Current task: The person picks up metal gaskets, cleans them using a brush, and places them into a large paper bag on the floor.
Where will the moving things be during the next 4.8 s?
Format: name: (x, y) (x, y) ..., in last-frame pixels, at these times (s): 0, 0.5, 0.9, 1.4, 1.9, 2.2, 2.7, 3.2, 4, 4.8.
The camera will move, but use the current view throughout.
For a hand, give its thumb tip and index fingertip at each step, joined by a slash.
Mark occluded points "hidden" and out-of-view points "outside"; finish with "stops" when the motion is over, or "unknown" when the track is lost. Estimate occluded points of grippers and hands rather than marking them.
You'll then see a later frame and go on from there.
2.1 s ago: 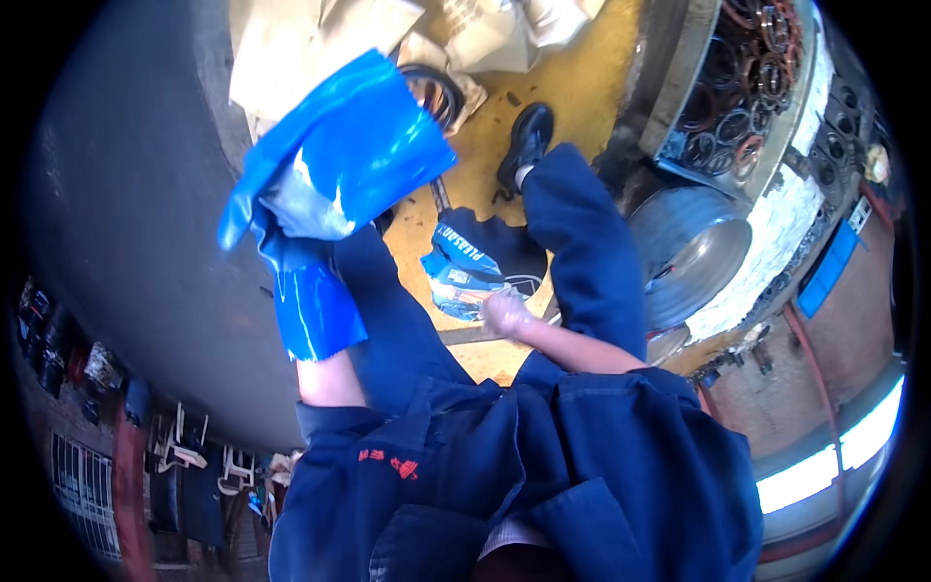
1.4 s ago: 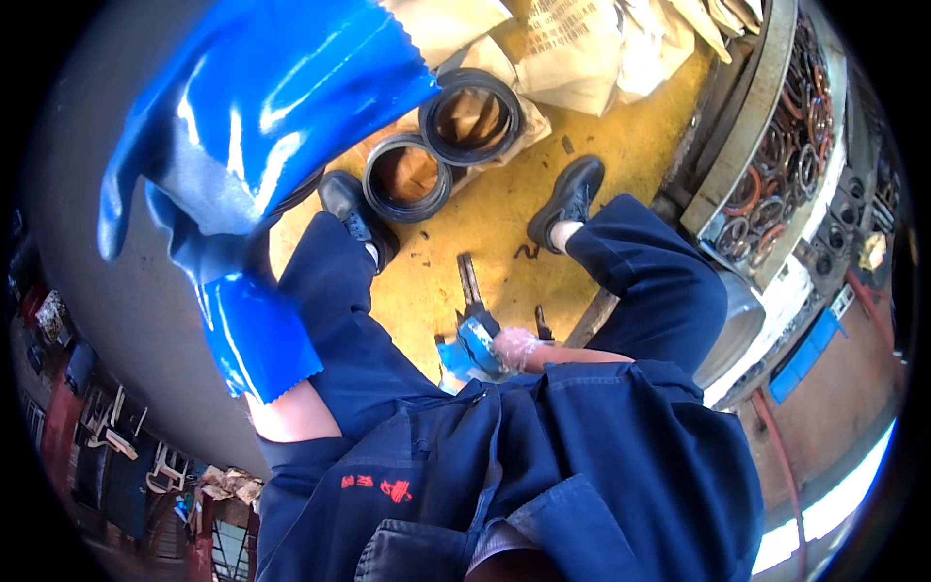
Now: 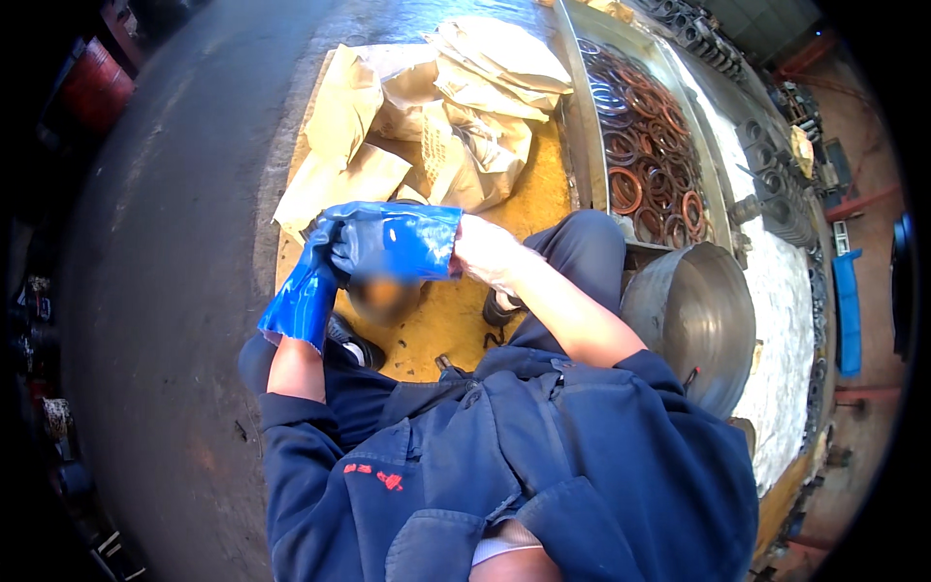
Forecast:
stack of dark metal ring gaskets: hidden (348, 211) (352, 189) (393, 191) (390, 190) (385, 194) (367, 201) (365, 215) (357, 207) (355, 175)
thin metal wire loop: hidden hidden hidden hidden (486, 156) (487, 145) (522, 112) (438, 150) (380, 188) (398, 175)
left hand: (329, 210)/(343, 217) (351, 213)/(369, 217) (357, 195)/(376, 194) (356, 196)/(373, 199) (356, 201)/(371, 196) (356, 202)/(373, 199) (351, 195)/(359, 192) (353, 185)/(381, 181) (326, 175)/(339, 172) (357, 167)/(374, 173)
right hand: (433, 244)/(418, 236) (367, 253)/(352, 244) (367, 180)/(348, 183) (519, 144)/(523, 154) (498, 141)/(500, 151) (501, 135)/(505, 140) (535, 107)/(536, 110) (489, 122)/(481, 126) (403, 230)/(411, 229) (406, 150)/(407, 164)

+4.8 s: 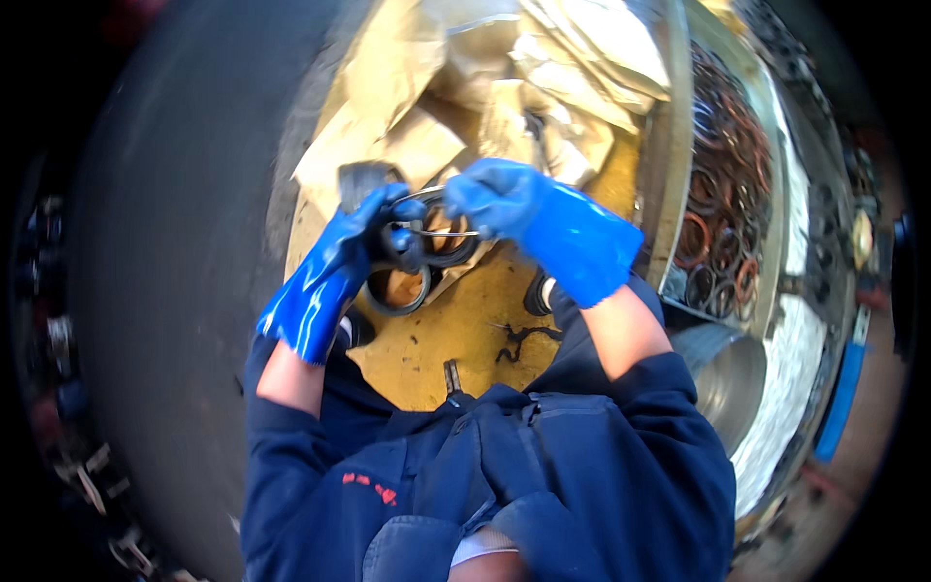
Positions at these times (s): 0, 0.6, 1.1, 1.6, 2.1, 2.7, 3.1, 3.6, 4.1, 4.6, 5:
stack of dark metal ring gaskets: (375, 196) (362, 195) (378, 196) (386, 204) (387, 214) (392, 226) (400, 225) (383, 220) (391, 219) (385, 227) (364, 224)
thin metal wire loop: (433, 212) (436, 229) (452, 228) (460, 234) (452, 242) (457, 263) (463, 262) (451, 255) (456, 250) (447, 237) (476, 208)
left hand: (379, 191)/(402, 191) (396, 193)/(398, 195) (401, 203)/(410, 211) (407, 211)/(417, 223) (413, 224)/(418, 232) (421, 234)/(424, 240) (420, 232)/(424, 240) (405, 226)/(409, 235) (414, 228)/(414, 227) (388, 229)/(401, 243) (357, 202)/(381, 193)
right hand: (449, 189)/(448, 202) (458, 204)/(459, 237) (476, 186)/(465, 202) (476, 183)/(469, 185) (458, 187)/(452, 198) (437, 218)/(472, 235) (458, 181)/(464, 251) (454, 216)/(462, 252) (460, 203)/(457, 222) (476, 195)/(467, 212) (511, 157)/(497, 183)

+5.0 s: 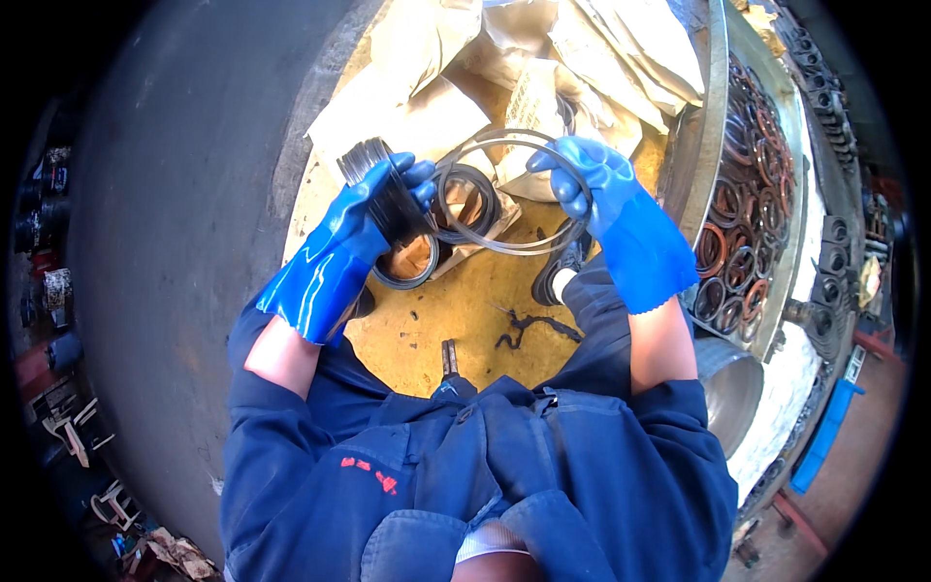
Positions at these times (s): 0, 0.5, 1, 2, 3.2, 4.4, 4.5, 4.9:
stack of dark metal ring gaskets: (384, 189) (400, 172) (405, 179) (397, 176) (424, 198) (420, 207) (421, 207) (446, 214)
thin metal wire loop: (514, 191) (461, 220) (457, 252) (445, 205) (460, 229) (449, 232) (457, 233) (448, 229)
left hand: (380, 164)/(407, 158) (404, 154)/(423, 137) (415, 176)/(437, 149) (386, 142)/(412, 133) (419, 164)/(452, 159) (404, 168)/(433, 171) (408, 168)/(436, 172) (430, 174)/(464, 194)
right hand: (560, 143)/(539, 168) (496, 165)/(479, 177) (486, 184)/(457, 204) (493, 182)/(477, 192) (485, 163)/(447, 188) (444, 263)/(452, 240) (437, 276)/(448, 256) (445, 262)/(451, 279)

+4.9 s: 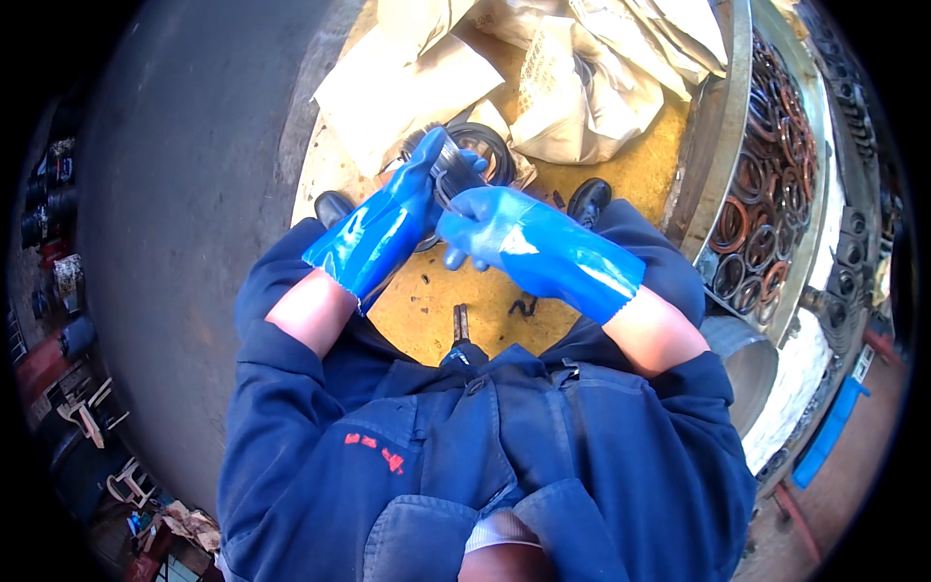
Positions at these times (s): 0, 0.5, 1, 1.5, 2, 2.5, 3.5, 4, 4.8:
stack of dark metal ring gaskets: (452, 175) (483, 241) (476, 294) (473, 302) (473, 291) (471, 293) (475, 293) (480, 296) (502, 279)
thin metal wire loop: (454, 189) (478, 200) (473, 255) (476, 271) (476, 261) (474, 261) (476, 263) (479, 262) (500, 278)
left hand: (434, 133)/(472, 153) (447, 180)/(460, 190) (462, 250)/(471, 248) (451, 271)/(452, 271) (456, 270)/(457, 267) (449, 271)/(452, 269) (451, 272)/(453, 270) (448, 271)/(454, 268) (430, 255)/(419, 236)
right hand: (447, 223)/(456, 242) (516, 234)/(504, 253) (515, 301)/(496, 315) (493, 283)/(487, 299) (494, 263)/(489, 273) (488, 266)/(484, 276) (503, 252)/(497, 259) (501, 270)/(495, 271) (507, 279)/(510, 285)

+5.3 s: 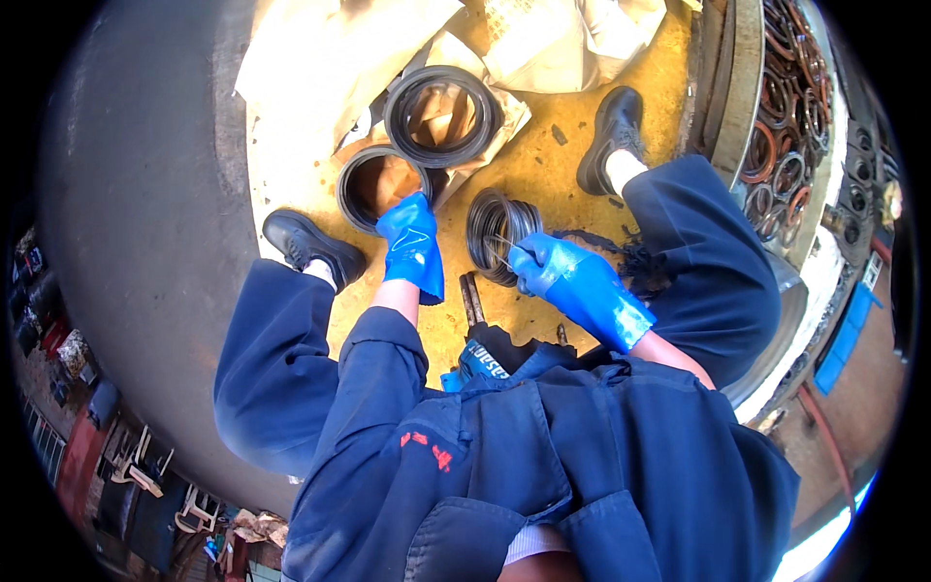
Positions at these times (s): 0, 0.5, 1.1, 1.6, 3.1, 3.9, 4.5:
stack of dark metal ring gaskets: (502, 236) (504, 238) (506, 262) (509, 284) (519, 314) (515, 285) (519, 291)
stack of dark metal ring gaskets: (384, 188) (376, 180) (306, 208) (354, 222) (462, 260) (472, 227) (481, 237)
thin metal wire loop: (502, 250) (501, 240) hidden hidden (502, 297) (476, 296) (481, 303)
left hand: (426, 207)/(421, 206) (410, 216)/(392, 199) (289, 213)/(294, 197) (323, 232)/(325, 203) (501, 307)/(504, 257) (467, 294)/(459, 256) (483, 299)/(502, 255)
right hand: (519, 255)/(525, 263) (518, 253)/(525, 253) (500, 262)/(506, 256) (501, 297)/(501, 280) (517, 268)/(506, 249) (508, 233)/(494, 232) (509, 225)/(498, 236)

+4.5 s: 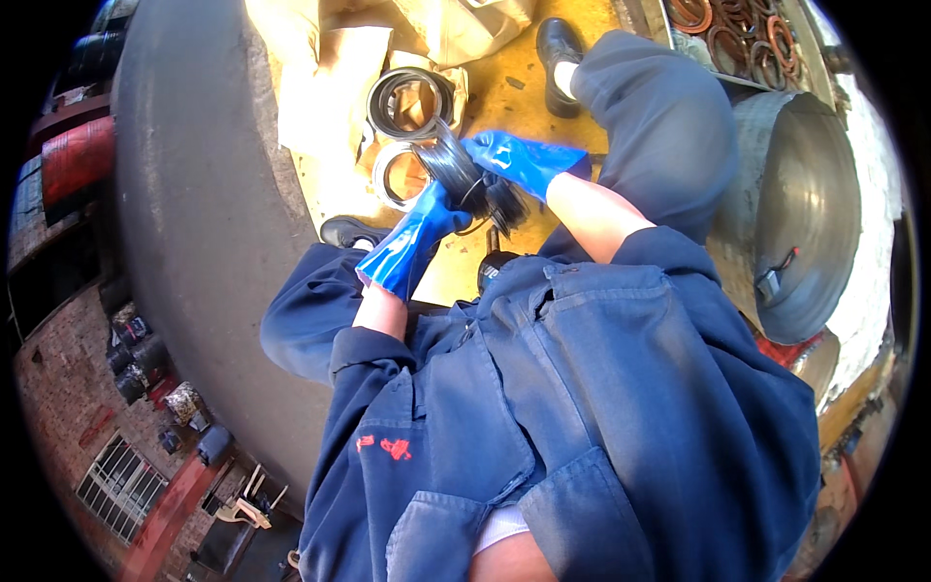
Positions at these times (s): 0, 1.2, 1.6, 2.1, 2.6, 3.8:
stack of dark metal ring gaskets: (503, 204) (487, 214) (504, 190) (492, 183) (482, 166) (482, 181)
stack of dark metal ring gaskets: (452, 169) (482, 173) (474, 161) (467, 156) (472, 150) (477, 155)
thin metal wire loop: (471, 223) hidden hidden (473, 174) (486, 160) (487, 172)
left hand: (469, 216)/(477, 179) (480, 197)/(474, 186) (484, 183)/(492, 179) (479, 211)/(486, 185) (457, 159)/(459, 174) (451, 200)/(456, 194)
right hand: (462, 147)/(466, 163) (500, 146)/(509, 150) (494, 154)/(491, 181) (481, 153)/(469, 160) (471, 218)/(469, 212) (480, 206)/(480, 202)

